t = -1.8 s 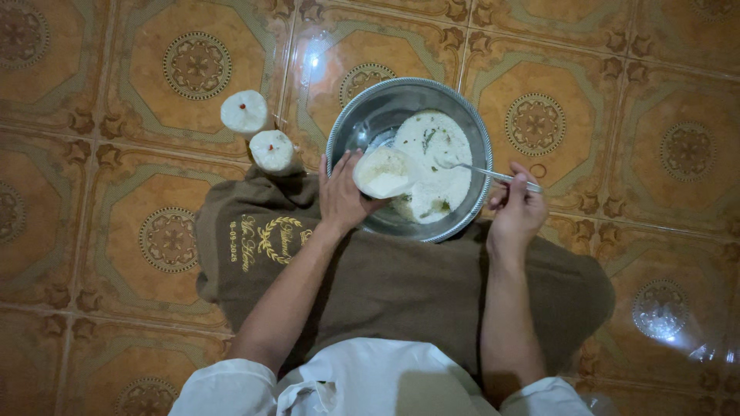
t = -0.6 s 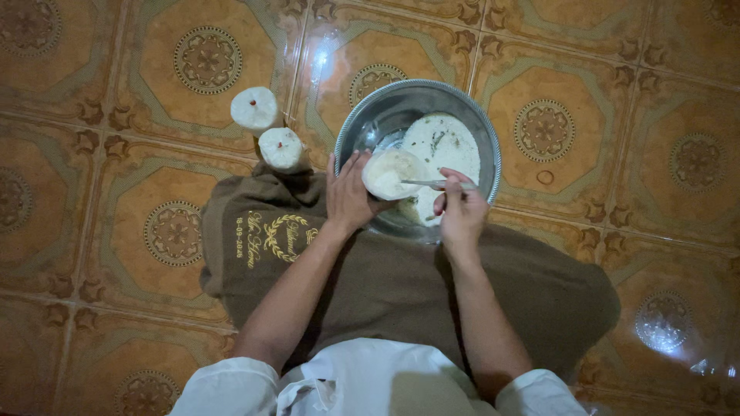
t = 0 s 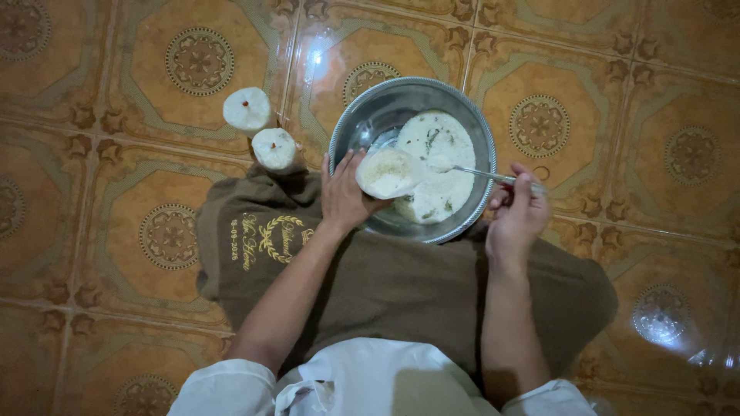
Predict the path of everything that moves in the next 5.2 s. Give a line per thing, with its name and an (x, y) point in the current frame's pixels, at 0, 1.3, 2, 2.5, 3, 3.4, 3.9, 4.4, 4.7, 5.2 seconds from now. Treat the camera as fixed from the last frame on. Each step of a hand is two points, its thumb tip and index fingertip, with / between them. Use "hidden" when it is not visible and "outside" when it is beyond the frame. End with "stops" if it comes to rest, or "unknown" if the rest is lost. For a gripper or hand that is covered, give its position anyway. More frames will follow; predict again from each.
metal spoon: (483, 173) (426, 181) (492, 176) (483, 184) (420, 179) (445, 179) (498, 179) (461, 190) (424, 180) (438, 176)
right hand: (526, 174)/(514, 165) (453, 172)/(442, 167) (528, 180)/(518, 171) (515, 191)/(506, 181) (438, 175)/(430, 172) (482, 177)/(469, 170) (526, 182)/(519, 173) (493, 196)/(479, 186) (431, 181)/(422, 173) (475, 173)/(461, 166)

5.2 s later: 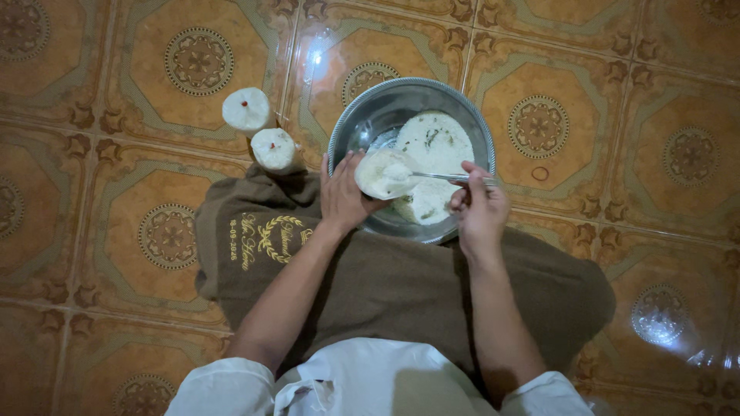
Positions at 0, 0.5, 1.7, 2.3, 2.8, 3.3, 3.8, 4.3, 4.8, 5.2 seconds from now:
metal spoon: (439, 176) (494, 175) (425, 181) (487, 175) (490, 180) (416, 184) (452, 177) (496, 179) (455, 188) (417, 186)
right hand: (476, 172)/(462, 166) (530, 177)/(519, 168) (454, 175)/(442, 170) (523, 179)/(511, 170) (520, 190)/(513, 180) (433, 181)/(424, 175) (491, 178)/(477, 172) (524, 184)/(516, 174) (487, 193)/(477, 184) (434, 181)/(425, 176)

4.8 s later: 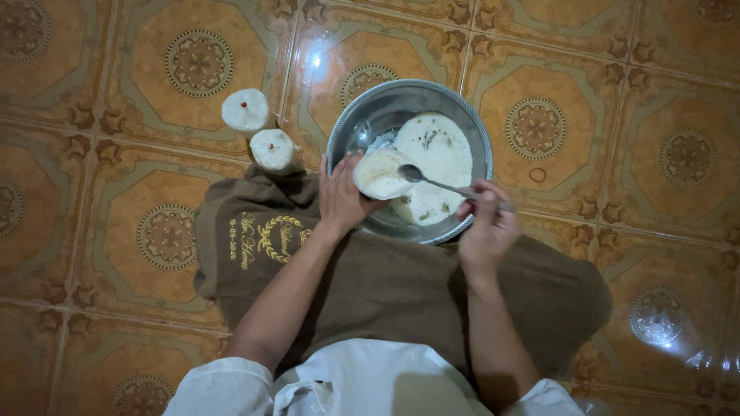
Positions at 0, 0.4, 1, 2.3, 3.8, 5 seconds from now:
metal spoon: (454, 190) (417, 187) (467, 176) (416, 186) (428, 182) (491, 182)
right hand: (487, 194)/(476, 185) (434, 182)/(425, 177) (507, 177)/(492, 168) (437, 179)/(427, 173) (442, 188)/(439, 177) (521, 183)/(513, 176)

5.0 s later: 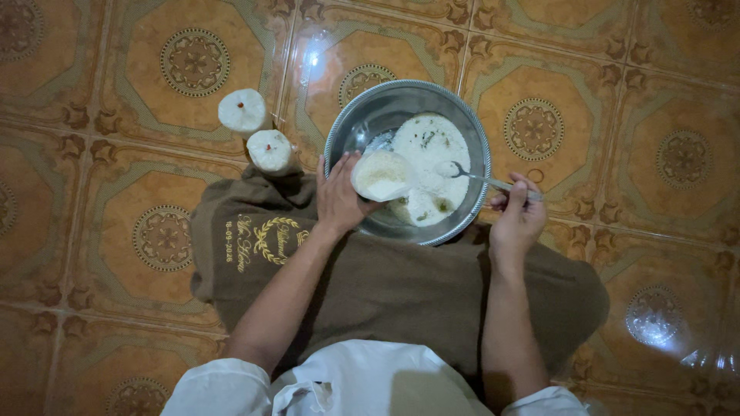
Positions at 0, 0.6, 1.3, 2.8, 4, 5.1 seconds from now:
metal spoon: (490, 181) (431, 188) (442, 180) (417, 184) (491, 183) (452, 179)
right hand: (520, 182)/(512, 175) (449, 191)/(444, 179) (480, 175)/(466, 168) (440, 177)/(429, 173) (517, 191)/(509, 183) (490, 175)/(476, 168)

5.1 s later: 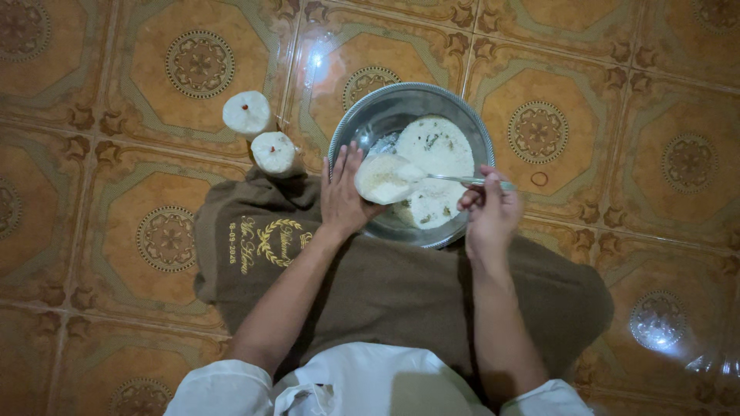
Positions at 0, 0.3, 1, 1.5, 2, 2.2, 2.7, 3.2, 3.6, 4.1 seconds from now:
metal spoon: (456, 179) (490, 178) (483, 184) (475, 192) stops
left hand: (389, 203)/(358, 149) (391, 201)/(355, 148) (387, 201)/(354, 150) (386, 202)/(353, 149) (368, 179)/(351, 177) (376, 179)/(366, 180) (357, 181)/(367, 181) (363, 176)/(367, 176) (374, 175)/(371, 175) (370, 162)/(380, 171)
right hand: (494, 176)/(480, 169) (523, 180)/(512, 172) (492, 185)/(491, 178) (477, 193)/(515, 186) (419, 185)/(429, 178) (405, 188)/(424, 179) (425, 188)/(419, 186) (423, 192)/(417, 185) (412, 184)/(410, 183) (420, 173)/(410, 185)

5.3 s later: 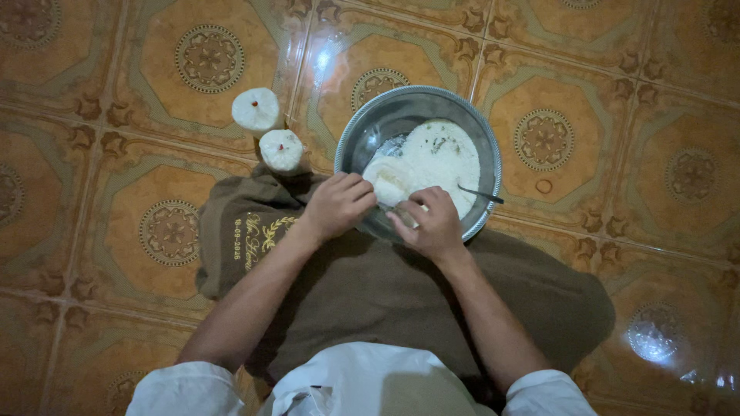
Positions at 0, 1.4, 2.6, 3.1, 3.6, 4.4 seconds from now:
left hand: (372, 202)/(371, 197) (365, 158)/(362, 150) (371, 194)/(364, 186) (393, 207)/(387, 199) (385, 191)/(385, 177) (375, 188)/(366, 185)
right hand: (391, 217)/(401, 208) (425, 177)/(426, 169) (403, 198)/(411, 195) (402, 169)/(403, 164) (401, 182)/(403, 173) (413, 185)/(416, 176)

